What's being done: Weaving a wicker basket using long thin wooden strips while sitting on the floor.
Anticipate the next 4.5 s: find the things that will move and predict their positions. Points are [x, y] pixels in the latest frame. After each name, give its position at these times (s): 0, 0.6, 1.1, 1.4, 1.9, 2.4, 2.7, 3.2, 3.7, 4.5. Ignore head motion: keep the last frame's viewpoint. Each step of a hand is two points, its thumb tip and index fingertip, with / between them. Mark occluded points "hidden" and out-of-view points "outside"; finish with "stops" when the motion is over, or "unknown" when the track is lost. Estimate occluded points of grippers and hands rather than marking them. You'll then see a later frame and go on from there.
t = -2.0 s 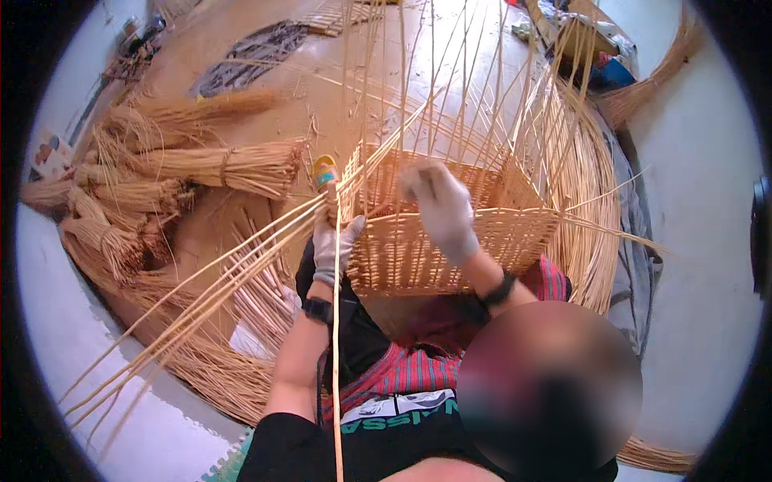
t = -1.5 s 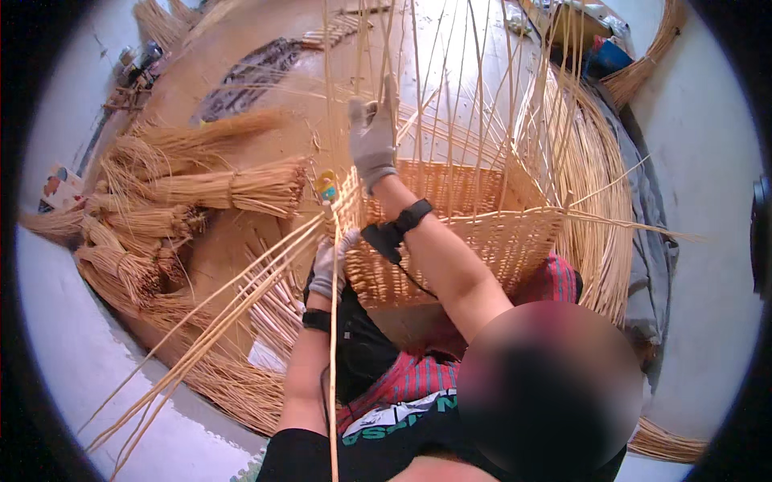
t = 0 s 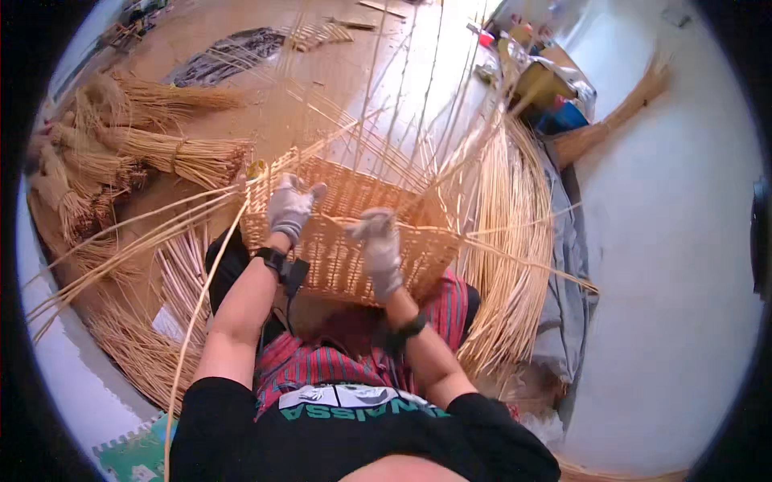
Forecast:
rectangular wicker basket: [347, 231] [352, 233] [340, 234] [348, 233] [352, 229] [362, 231] [345, 226] [335, 220] [370, 237] [373, 246]
long thin wicker strip: [380, 224] [429, 223] [426, 145] [470, 236] [499, 243] [529, 238] [393, 249] [518, 147] hidden hidden
left hand: [316, 185]/[296, 177] [356, 216]/[352, 216] [396, 215]/[384, 212] [404, 215]/[395, 197] [438, 230]/[432, 225] [441, 239]/[445, 209] [445, 237]/[448, 221] [484, 201]/[489, 185] [258, 247]/[255, 234] [259, 242]/[261, 219]
right hand: [394, 212]/[385, 213] [424, 210]/[434, 192] [436, 186]/[446, 158] [450, 238]/[458, 225] [485, 240]/[491, 238] [523, 241]/[520, 234] [438, 242]/[448, 218] [446, 224]/[454, 223] [473, 209]/[481, 204] [285, 175]/[322, 184]

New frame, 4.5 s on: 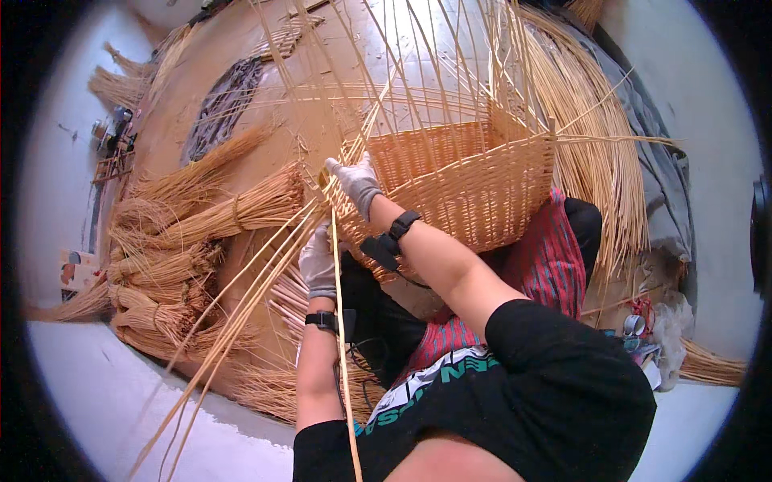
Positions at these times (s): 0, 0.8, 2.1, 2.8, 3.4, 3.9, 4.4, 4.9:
rectangular wicker basket: [449, 193] [445, 197] [432, 184] [431, 188] [426, 192] [430, 191] [430, 190] [424, 184]
long thin wicker strip: [247, 319] [333, 179] [424, 173] [435, 114] [539, 133] [601, 142] [609, 150] [612, 138]
left hand: [337, 243]/[328, 222] [322, 230]/[325, 238] [370, 191]/[356, 194] [413, 172]/[411, 185] [451, 161]/[436, 155] [483, 160]/[472, 125] [491, 173]/[503, 142] [286, 248]/[289, 250]
right hand: [330, 170]/[371, 158] [328, 158]/[322, 174] [436, 156]/[428, 155] [431, 125]/[434, 95] [509, 131]/[512, 115] [550, 143]/[550, 140] [562, 159]/[560, 149] [406, 231]/[394, 219]

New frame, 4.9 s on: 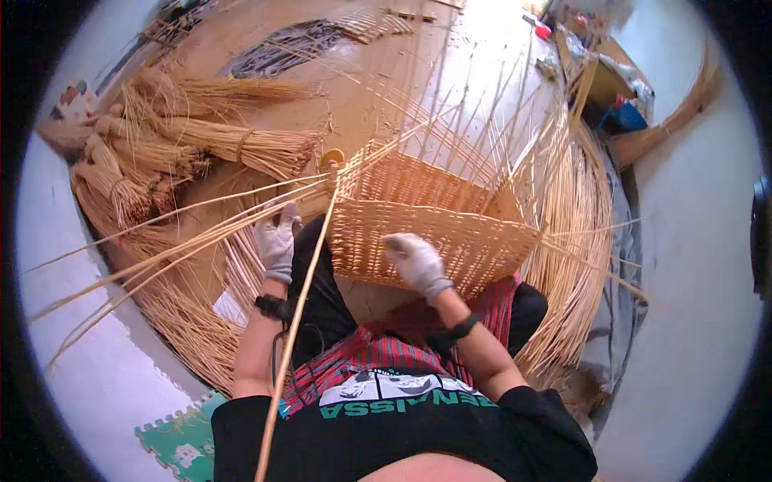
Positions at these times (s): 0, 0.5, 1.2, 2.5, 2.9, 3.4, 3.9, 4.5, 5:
rectangular wicker basket: [428, 223] [418, 215] [420, 213] [428, 218] [431, 222] [429, 223] [436, 221] [443, 229] [433, 225]
long thin wicker strip: hidden [254, 332] [424, 209] [451, 214] [465, 216] [479, 217] [485, 192] [511, 225] [557, 221]
left hand: [291, 207]/[291, 210] [313, 243]/[308, 234] [290, 174]/[293, 161] [349, 200]/[346, 192] [394, 202]/[386, 206] [405, 188]/[392, 190] [441, 208]/[434, 211] [454, 185]/[431, 176] [485, 220]/[475, 208]
right hand: [393, 252]/[390, 237] [344, 205]/[355, 203] [413, 208]/[401, 217] [446, 208]/[447, 198] [454, 210]/[463, 200] [475, 216]/[469, 213] [476, 190]/[483, 180] [507, 227]/[509, 219] [545, 210]/[554, 199]

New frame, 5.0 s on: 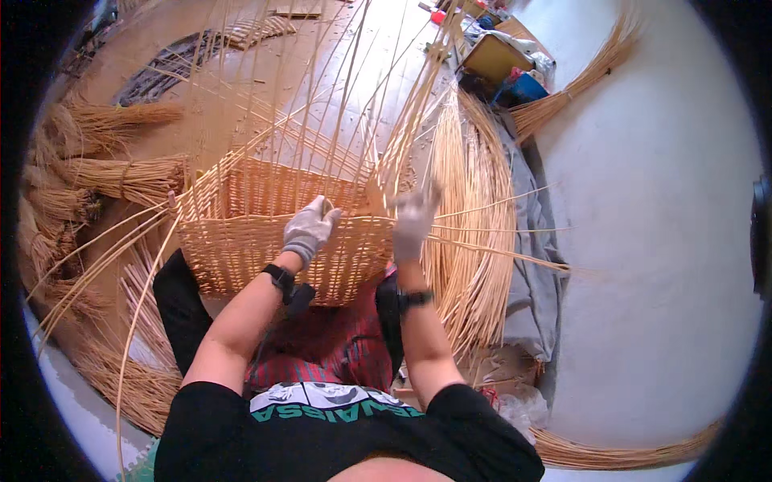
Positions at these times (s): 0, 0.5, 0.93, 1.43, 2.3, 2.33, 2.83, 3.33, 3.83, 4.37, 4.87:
rectangular wicker basket: [283, 231] [286, 231] [278, 233] [283, 235] [279, 230] [277, 230] [275, 225] [262, 219] [262, 229] [276, 236] [280, 233]
long thin wicker strip: [416, 202] [456, 245] hidden hidden hidden hidden hidden hidden hidden hidden hidden
long thin wicker strip: hidden hidden hidden [92, 299] [230, 223] [241, 224] [230, 153] [266, 218] [273, 152] [328, 216] [361, 178]
left hand: [337, 216]/[327, 205] [366, 252]/[385, 220] [175, 228]/[178, 227] [182, 243]/[178, 219] [184, 243]/[176, 225] [184, 244]/[177, 228] [222, 211]/[227, 211] [231, 203]/[225, 219] [263, 204]/[257, 215] [275, 185]/[252, 183] [310, 207]/[303, 199]
right hand: [400, 193]/[409, 179] [414, 221]/[423, 199] [225, 252]/[218, 232] [201, 168]/[239, 168] [235, 217]/[226, 227] [245, 215]/[237, 223] [237, 171]/[236, 154] [271, 212]/[268, 209] [282, 168]/[282, 136] [325, 216]/[325, 211] [353, 180]/[360, 163]

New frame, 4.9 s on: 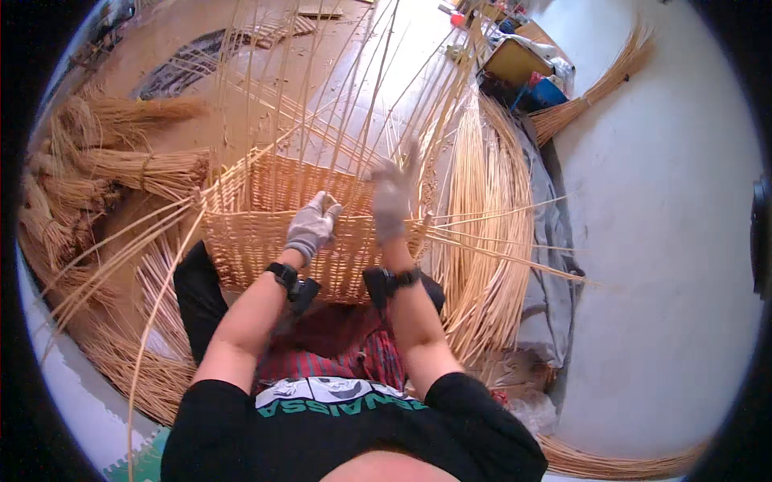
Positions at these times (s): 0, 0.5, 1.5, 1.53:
rectangular wicker basket: [308, 231] [313, 231] [259, 232] [259, 232]
long thin wicker strip: [388, 181] [421, 166] hidden hidden
left hand: [336, 208]/[329, 199] [373, 241]/[387, 209] [188, 247]/[190, 243] [191, 254]/[193, 248]
right hand: [381, 183]/[388, 167] [426, 171]/[428, 155] [180, 314]/[165, 299] [168, 319]/[149, 299]

